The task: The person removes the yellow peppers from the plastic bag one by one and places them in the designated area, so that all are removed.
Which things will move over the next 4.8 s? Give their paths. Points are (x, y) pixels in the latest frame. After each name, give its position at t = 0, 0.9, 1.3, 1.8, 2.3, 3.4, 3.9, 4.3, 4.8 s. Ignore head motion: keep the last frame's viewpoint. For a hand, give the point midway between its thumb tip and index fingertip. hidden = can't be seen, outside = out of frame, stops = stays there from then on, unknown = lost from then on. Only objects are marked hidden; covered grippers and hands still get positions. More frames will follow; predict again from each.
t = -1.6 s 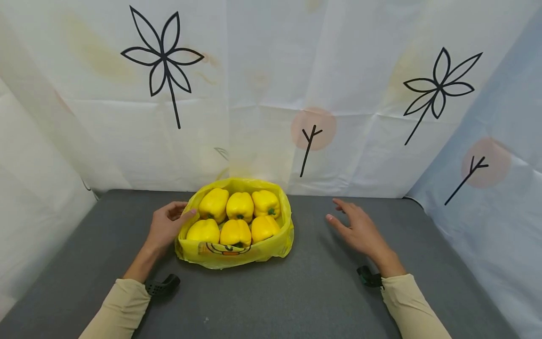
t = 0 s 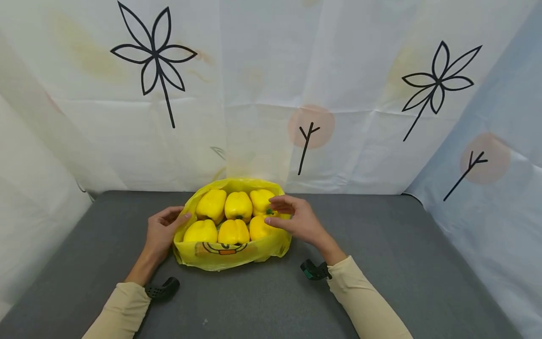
yellow bell pepper: (262, 229) (264, 230) (265, 231) (265, 233) (264, 224) (303, 194) (309, 202) stops
right hand: (266, 212) (262, 226) (262, 231) (261, 232) (264, 222) (306, 189) (310, 195) stops

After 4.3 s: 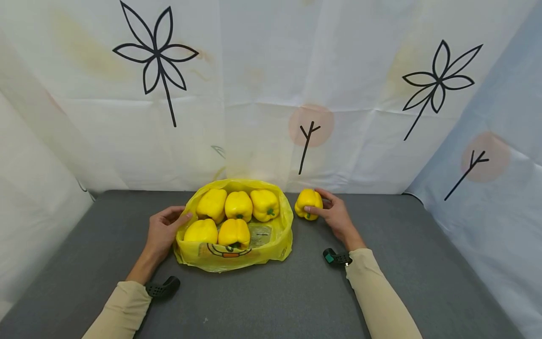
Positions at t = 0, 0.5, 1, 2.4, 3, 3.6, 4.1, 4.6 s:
right hand: (311, 199) (310, 198) (311, 198) (315, 200) (319, 192) (308, 187) (288, 192) (269, 201)

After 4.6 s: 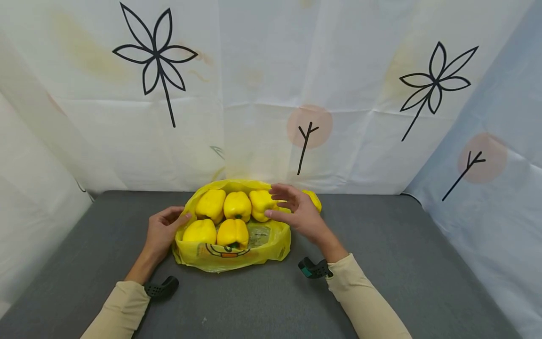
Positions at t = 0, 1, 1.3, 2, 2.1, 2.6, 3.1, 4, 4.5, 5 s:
yellow bell pepper: (233, 234) (233, 234) (233, 234) (232, 235) (232, 235) (232, 236) (233, 236) (237, 229) (239, 227) (248, 216)
right hand: (268, 201) (240, 224) (239, 226) (236, 230) (236, 231) (235, 236) (235, 237) (238, 228) (241, 223) (250, 214)

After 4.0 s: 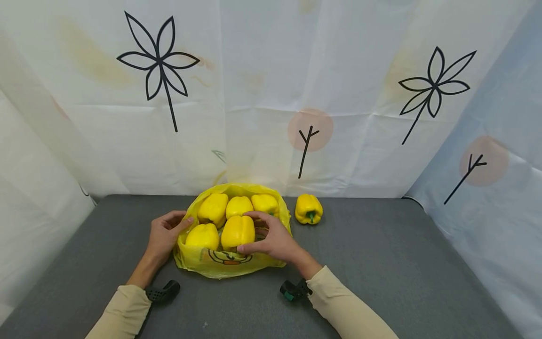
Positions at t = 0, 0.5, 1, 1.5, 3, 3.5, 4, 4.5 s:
yellow bell pepper: (238, 233) (240, 230) (249, 219) (264, 208) (324, 192) (340, 193) (347, 198) (341, 208)
right hand: (239, 231) (242, 226) (251, 217) (265, 206) (326, 188) (344, 189) (351, 193) (346, 202)

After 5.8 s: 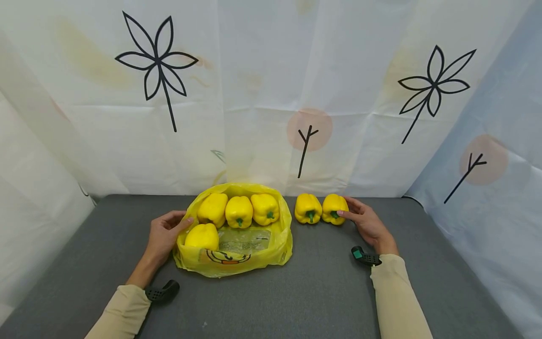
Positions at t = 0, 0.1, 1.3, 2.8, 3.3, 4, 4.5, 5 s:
right hand: (339, 204) (339, 204) (338, 202) (345, 189) (332, 187) (300, 189) (275, 196) (256, 199)

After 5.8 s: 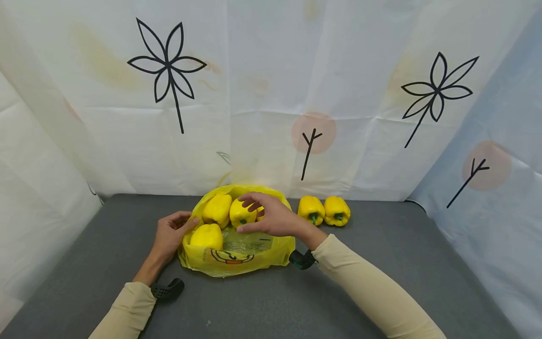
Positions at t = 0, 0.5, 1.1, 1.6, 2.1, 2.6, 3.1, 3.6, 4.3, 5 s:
yellow bell pepper: (206, 237) (206, 237) (206, 237) (206, 237) (205, 237) (207, 239) (211, 230) (216, 220) (237, 217) (272, 212)
right hand: (236, 215) (223, 225) (211, 231) (207, 233) (205, 235) (207, 237) (211, 228) (218, 217) (239, 213) (275, 209)

